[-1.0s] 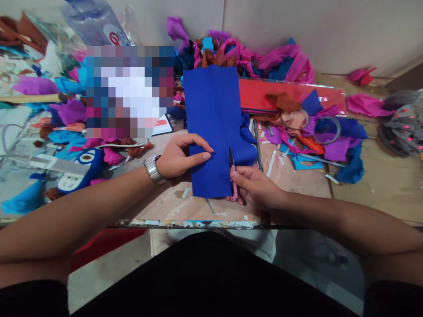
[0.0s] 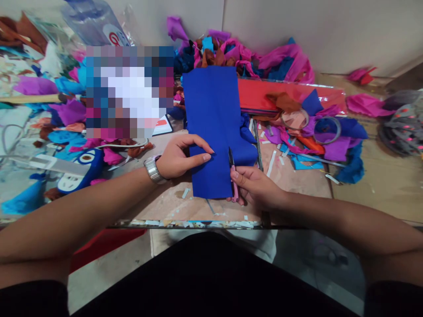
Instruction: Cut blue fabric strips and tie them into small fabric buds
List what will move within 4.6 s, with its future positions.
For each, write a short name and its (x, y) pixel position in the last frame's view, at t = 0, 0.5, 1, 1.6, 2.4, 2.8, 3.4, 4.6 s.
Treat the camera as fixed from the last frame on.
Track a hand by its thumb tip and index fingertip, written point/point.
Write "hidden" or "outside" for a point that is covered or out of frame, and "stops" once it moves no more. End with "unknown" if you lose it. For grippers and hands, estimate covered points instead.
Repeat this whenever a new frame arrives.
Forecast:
left hand: (244, 155)/(241, 151) (245, 160)/(241, 155) (239, 144)/(243, 132) (243, 148)/(243, 144) (244, 148)/(243, 145) (244, 149)/(243, 145) (244, 148)/(243, 145) (244, 152)/(243, 149)

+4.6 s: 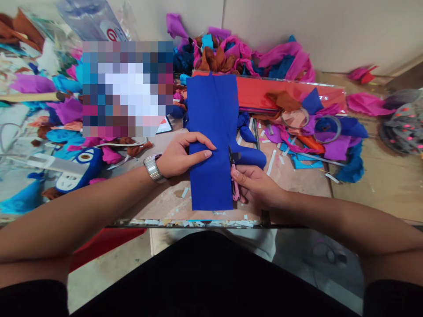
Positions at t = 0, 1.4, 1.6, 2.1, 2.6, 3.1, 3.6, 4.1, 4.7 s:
blue fabric sheet: (215, 141) (216, 142) (216, 142) (216, 148) (214, 152) (210, 153) (207, 150) (211, 151) (213, 151)
pink-handled scissors: (234, 172) (234, 172) (234, 172) (234, 179) (232, 186) (231, 196) (235, 181) (234, 183) (234, 185)
left hand: (244, 151)/(242, 148) (245, 150)/(242, 145) (244, 149)/(242, 145) (241, 145)/(240, 142) (239, 144)/(239, 146) (226, 130)/(232, 145) (227, 132)/(231, 144) (232, 138)/(234, 150) (232, 140)/(234, 151)
right hand: (259, 168)/(260, 182) (259, 168)/(259, 183) (259, 168)/(259, 183) (262, 171)/(262, 193) (260, 176)/(259, 198) (256, 188)/(257, 208) (266, 165)/(256, 186) (264, 170)/(255, 190) (263, 173)/(254, 193)

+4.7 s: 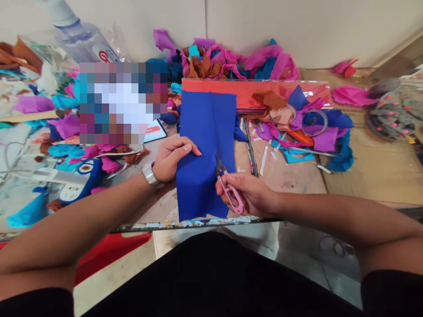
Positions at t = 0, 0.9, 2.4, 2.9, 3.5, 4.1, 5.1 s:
blue fabric sheet: (207, 154) (204, 148) (206, 138) (201, 136) (203, 148) (209, 134) (207, 139)
pink-handled scissors: (227, 184) (243, 150) (259, 122) (231, 149) (244, 146) (265, 113) (227, 161)
left hand: (223, 142)/(227, 153) (220, 141)/(220, 146) (223, 142)/(220, 128) (222, 141)/(221, 129) (226, 150)/(228, 134) (234, 151)/(237, 135) (232, 148)/(233, 133)
right hand: (253, 170)/(248, 191) (272, 132)/(266, 148) (278, 132)/(276, 140) (261, 146)/(257, 152) (276, 135)/(273, 152) (295, 117)/(283, 126) (253, 164)/(247, 159)

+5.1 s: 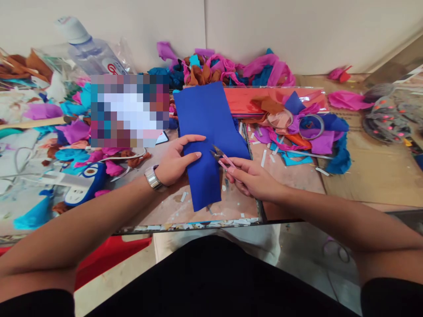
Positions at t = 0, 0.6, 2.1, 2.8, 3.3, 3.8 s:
left hand: (232, 152)/(234, 137) (232, 152)/(233, 134) (239, 164)/(241, 147) (238, 164)/(239, 154) (237, 160)/(237, 152) (226, 145)/(221, 131)
right hand: (252, 167)/(247, 162) (253, 165)/(250, 171) (254, 161)/(249, 167) (255, 158)/(249, 167) (255, 160)/(248, 166) (252, 161)/(246, 168)

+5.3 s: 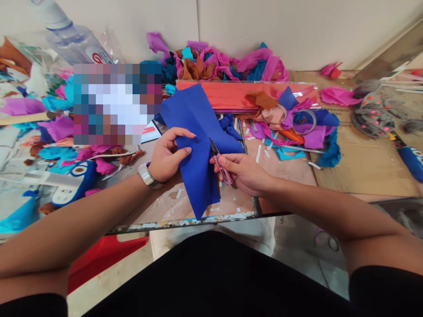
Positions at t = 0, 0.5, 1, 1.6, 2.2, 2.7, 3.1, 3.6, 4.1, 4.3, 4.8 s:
left hand: (222, 148)/(220, 135) (221, 148)/(220, 135) (224, 150)/(223, 137) (221, 148)/(220, 135) (222, 137)/(221, 127) (228, 146)/(226, 128) (232, 151)/(227, 129) (233, 152)/(226, 127) (221, 138)/(220, 119) (224, 140)/(220, 123) (229, 149)/(225, 138)

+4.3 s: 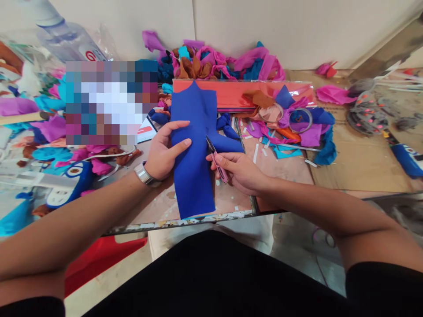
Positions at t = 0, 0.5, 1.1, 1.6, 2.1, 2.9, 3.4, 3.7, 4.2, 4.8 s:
left hand: (221, 139)/(216, 122) (226, 148)/(222, 137) (227, 146)/(223, 145) (208, 126)/(215, 119) (220, 138)/(220, 132) (225, 143)/(223, 139) (226, 144)/(223, 140) (227, 146)/(224, 141) (227, 148)/(226, 145) (223, 141)/(218, 126)

